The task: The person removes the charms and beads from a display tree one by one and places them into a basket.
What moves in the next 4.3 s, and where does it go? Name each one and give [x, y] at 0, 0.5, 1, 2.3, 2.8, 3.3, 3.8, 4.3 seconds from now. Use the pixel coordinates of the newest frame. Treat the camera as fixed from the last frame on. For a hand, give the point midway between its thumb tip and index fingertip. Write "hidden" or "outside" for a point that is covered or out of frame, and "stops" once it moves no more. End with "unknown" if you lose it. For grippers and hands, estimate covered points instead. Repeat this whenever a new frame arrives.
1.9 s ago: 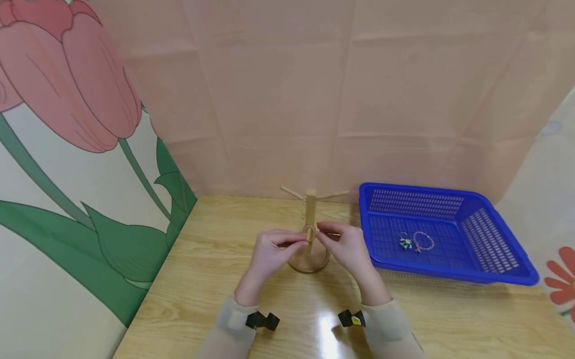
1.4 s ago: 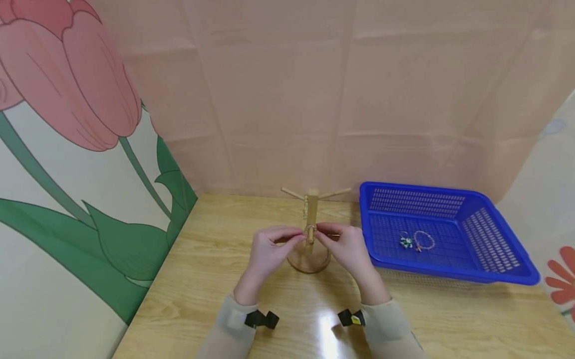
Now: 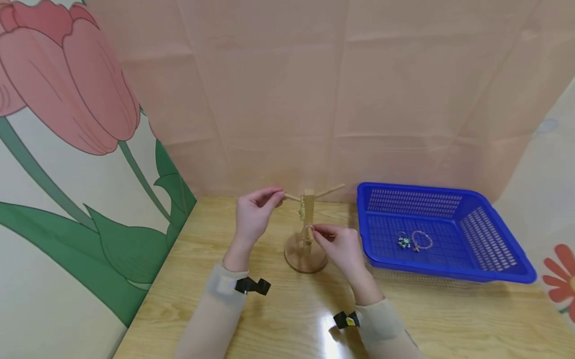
pink bead bracelet with dark charm: [308, 232] [309, 232] [310, 232] [310, 236] [312, 239] [313, 241] [317, 241] [322, 240]
right hand: [323, 230] [324, 229] [327, 231] [328, 233] [328, 236] [330, 237] [332, 237] [337, 235]

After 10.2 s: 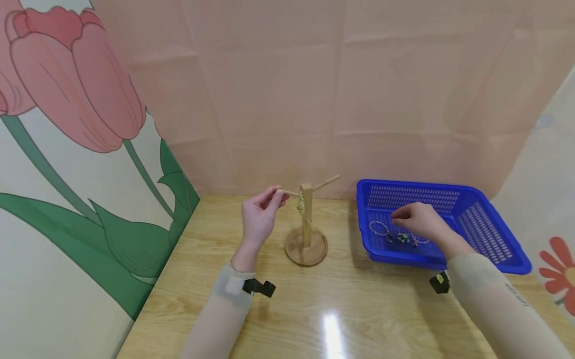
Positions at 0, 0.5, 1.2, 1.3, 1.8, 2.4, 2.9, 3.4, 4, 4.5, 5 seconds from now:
left hand: [294, 190] [293, 190] [293, 193] [293, 194] [299, 197] [305, 203] [304, 204] [314, 209] [295, 208] stops
right hand: [402, 220] [402, 218] [400, 216] [400, 215] [401, 219] [402, 218] [397, 218] [393, 218] [384, 217] [377, 211] [354, 213]

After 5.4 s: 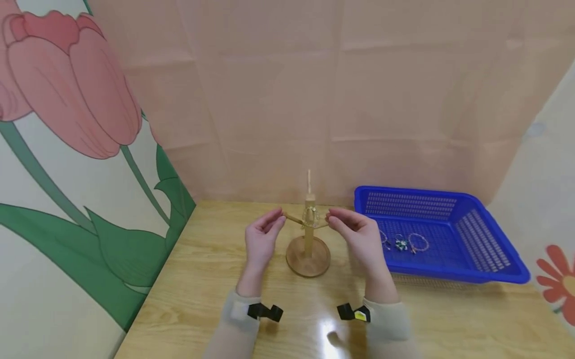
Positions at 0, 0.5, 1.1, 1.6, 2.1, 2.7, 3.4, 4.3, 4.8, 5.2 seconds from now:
yellow-green bead bracelet: [311, 216] [312, 216] [311, 216] [312, 218] [312, 218] [314, 221] [317, 226] [318, 227] [320, 227] [324, 225]
right hand: [341, 215] [333, 216] [329, 216] [329, 218] [331, 219] [333, 221] [335, 225] [336, 226] [338, 224] [342, 223]

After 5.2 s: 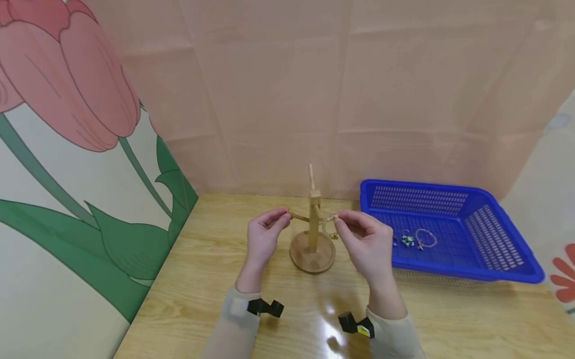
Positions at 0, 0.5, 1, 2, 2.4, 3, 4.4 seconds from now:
yellow-green bead bracelet: [331, 225] [334, 223] [351, 221] [409, 227] [427, 234] [447, 244] [452, 251]
right hand: [348, 219] [350, 216] [366, 213] [424, 222] [442, 225] [461, 236] [471, 242]

